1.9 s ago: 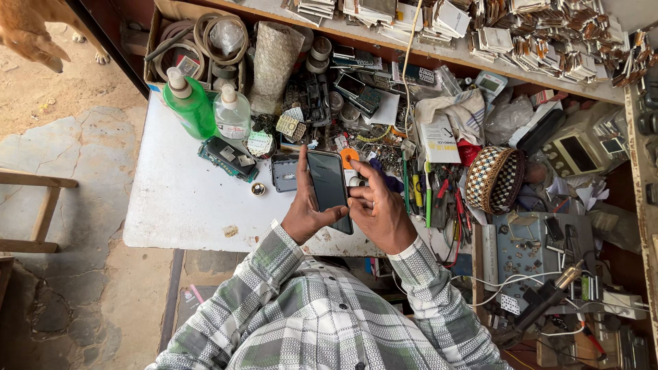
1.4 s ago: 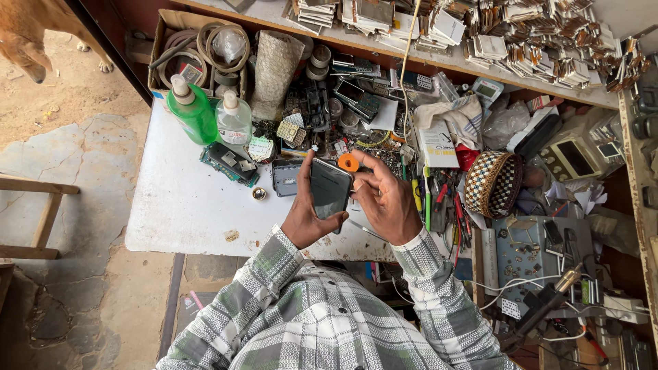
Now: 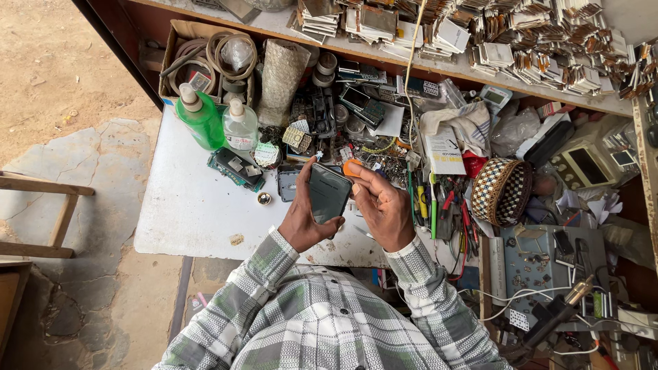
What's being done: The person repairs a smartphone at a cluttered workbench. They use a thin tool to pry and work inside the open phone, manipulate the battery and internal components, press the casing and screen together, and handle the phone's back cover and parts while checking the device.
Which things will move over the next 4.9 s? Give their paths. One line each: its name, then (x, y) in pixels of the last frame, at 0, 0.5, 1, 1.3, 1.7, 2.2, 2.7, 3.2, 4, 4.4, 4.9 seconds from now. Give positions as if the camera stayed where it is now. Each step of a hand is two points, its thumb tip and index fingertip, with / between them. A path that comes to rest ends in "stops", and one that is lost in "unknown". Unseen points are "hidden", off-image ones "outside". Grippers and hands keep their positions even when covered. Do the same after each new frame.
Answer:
black smartphone without back cover: (329, 193) (333, 199) (337, 202) (337, 201) (336, 201) (336, 199) (338, 191) (331, 179) (317, 179) (309, 174) (314, 174)
left hand: (342, 223)/(310, 158) (339, 227)/(319, 162) (323, 223)/(342, 170) (322, 223)/(344, 172) (318, 218)/(345, 172) (320, 215)/(345, 170) (319, 200)/(345, 160) (320, 204)/(295, 146) (331, 193)/(283, 164) (341, 197)/(276, 165) (345, 198)/(275, 158)
right hand: (360, 188)/(355, 165) (364, 197)/(356, 181) (370, 209)/(366, 197) (369, 211)/(370, 204) (366, 211)/(361, 195) (365, 199)/(364, 193) (363, 188)/(353, 168) (366, 188)/(360, 173) (357, 208)/(353, 175) (358, 206)/(351, 172) (350, 188)/(344, 146)

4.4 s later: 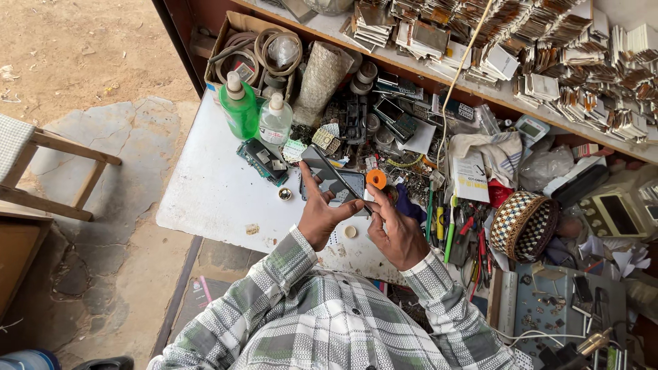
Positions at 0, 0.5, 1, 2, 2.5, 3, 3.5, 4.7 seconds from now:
black smartphone without back cover: (331, 178) (336, 179) (337, 178) (338, 183) (336, 182) (333, 187) (334, 184) (321, 219)
left hand: (359, 206)/(300, 164) (364, 208)/(300, 157) (368, 203)/(301, 158) (372, 211)/(309, 164) (371, 212)/(309, 162) (372, 214)/(307, 168) (375, 214)/(311, 168) (294, 189)/(333, 210)
right hand: (375, 217)/(373, 182) (371, 198)/(370, 155) (366, 194)/(360, 149) (360, 183)/(355, 172) (351, 176)/(356, 176) (345, 172)/(348, 169) (341, 164)/(338, 157) (348, 242)/(329, 188)

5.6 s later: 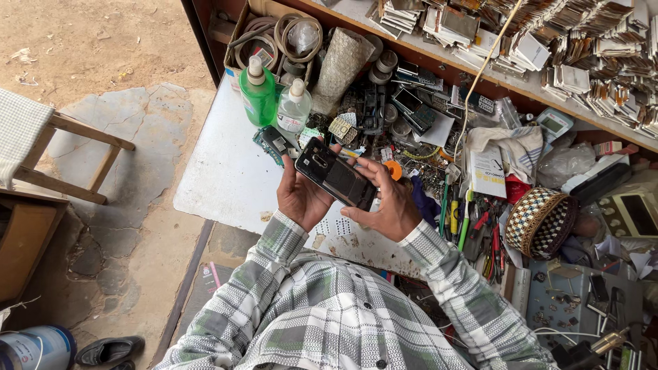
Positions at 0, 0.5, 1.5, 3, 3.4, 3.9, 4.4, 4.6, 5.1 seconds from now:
black smartphone without back cover: (335, 176) (324, 178) (325, 186) (329, 176) (331, 173) (331, 173) (323, 173) (322, 176) (335, 178)
left hand: (281, 156)/(322, 138) (269, 149)/(328, 137) (278, 145)/(332, 145) (280, 140)/(333, 137) (281, 141)/(331, 134) (281, 144)/(310, 139) (317, 173)/(289, 138) (318, 175)/(288, 140) (335, 180)/(307, 144)
right hand: (342, 214)/(363, 158) (368, 196)/(362, 188) (361, 203)/(359, 208) (366, 191)/(368, 200) (369, 183)/(368, 196) (352, 210)/(352, 184) (352, 200)/(344, 187) (345, 201)/(341, 187) (346, 178)/(339, 150)

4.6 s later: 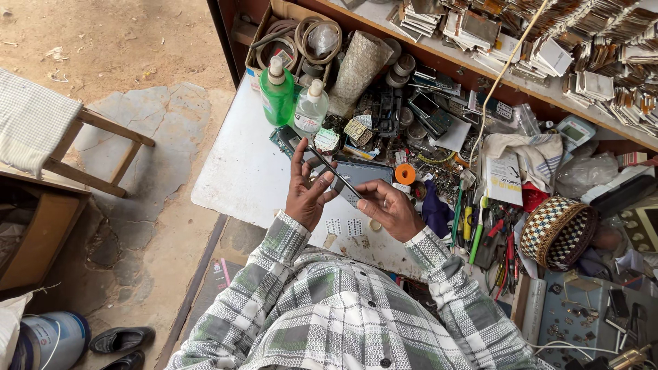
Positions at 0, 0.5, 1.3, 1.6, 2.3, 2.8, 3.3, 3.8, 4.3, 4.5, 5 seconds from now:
black smartphone without back cover: (335, 177) (348, 180) (350, 181) (351, 183) (353, 185) (355, 185) (350, 181) (352, 179) (347, 175) (347, 174) (349, 170)
left hand: (331, 176)/(303, 140) (348, 181)/(321, 144) (355, 182)/(330, 147) (357, 184)/(332, 147) (361, 187)/(340, 150) (344, 169)/(338, 145) (340, 156)/(329, 141) (342, 157)/(331, 142) (339, 156)/(329, 143) (336, 156)/(326, 144) (331, 153)/(321, 139)
right hand: (357, 202)/(354, 189) (359, 179)/(353, 152) (362, 177)/(355, 156) (362, 178)/(360, 162) (359, 168)/(363, 161) (357, 162)/(361, 158) (348, 160)/(346, 145) (356, 169)/(350, 141) (362, 174)/(350, 133) (366, 178)/(354, 137) (374, 184)/(367, 141)

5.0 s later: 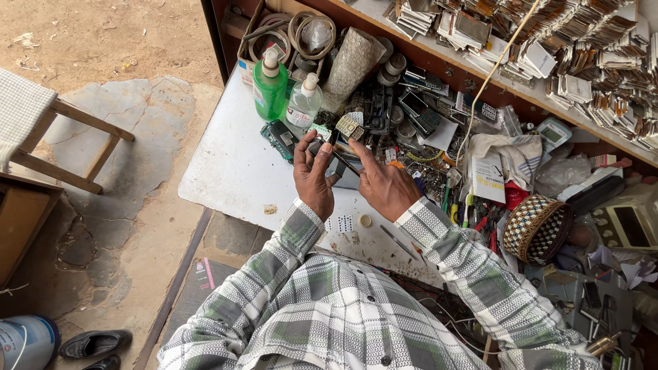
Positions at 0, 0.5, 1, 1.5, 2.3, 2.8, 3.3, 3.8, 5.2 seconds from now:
black smartphone without back cover: (342, 164) (341, 163) (339, 163) (338, 162) (338, 166) (334, 164) (341, 163) (341, 165) (323, 172)
left hand: (325, 148)/(314, 133) (315, 144)/(312, 122) (310, 140)/(310, 123) (306, 141)/(312, 121) (305, 147)/(306, 120) (303, 144)/(299, 126) (321, 142)/(309, 125) (330, 152)/(312, 130) (287, 160)/(291, 139)
right hand: (366, 179)/(360, 137) (363, 201)/(357, 174) (358, 204)/(356, 179) (354, 204)/(357, 174) (348, 206)/(360, 172) (367, 199)/(362, 176) (371, 190)/(367, 169) (369, 191)/(365, 174) (344, 217)/(353, 184)

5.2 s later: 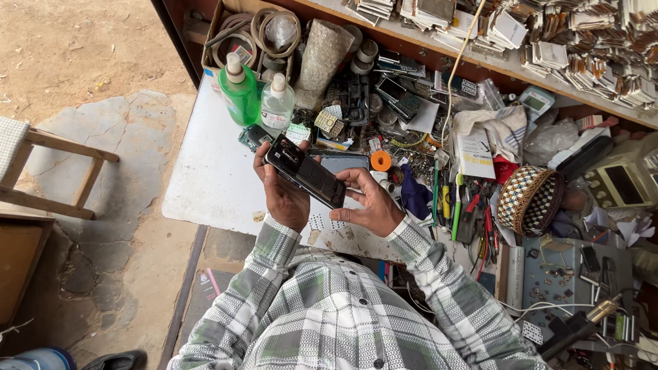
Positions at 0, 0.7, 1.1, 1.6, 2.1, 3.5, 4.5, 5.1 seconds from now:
left hand: (266, 165)/(268, 143) (264, 167)/(272, 141) (259, 166)/(269, 139) (261, 162)/(270, 136) (262, 155)/(274, 129) (264, 173)/(262, 135) (236, 151)/(289, 122) (243, 147)/(294, 120)
right hand: (333, 215)/(339, 179) (316, 217)/(334, 172) (315, 215)/(335, 174) (314, 214)/(335, 178) (320, 211)/(343, 167) (314, 214)/(341, 174) (335, 206)/(336, 198) (334, 202)/(341, 201)

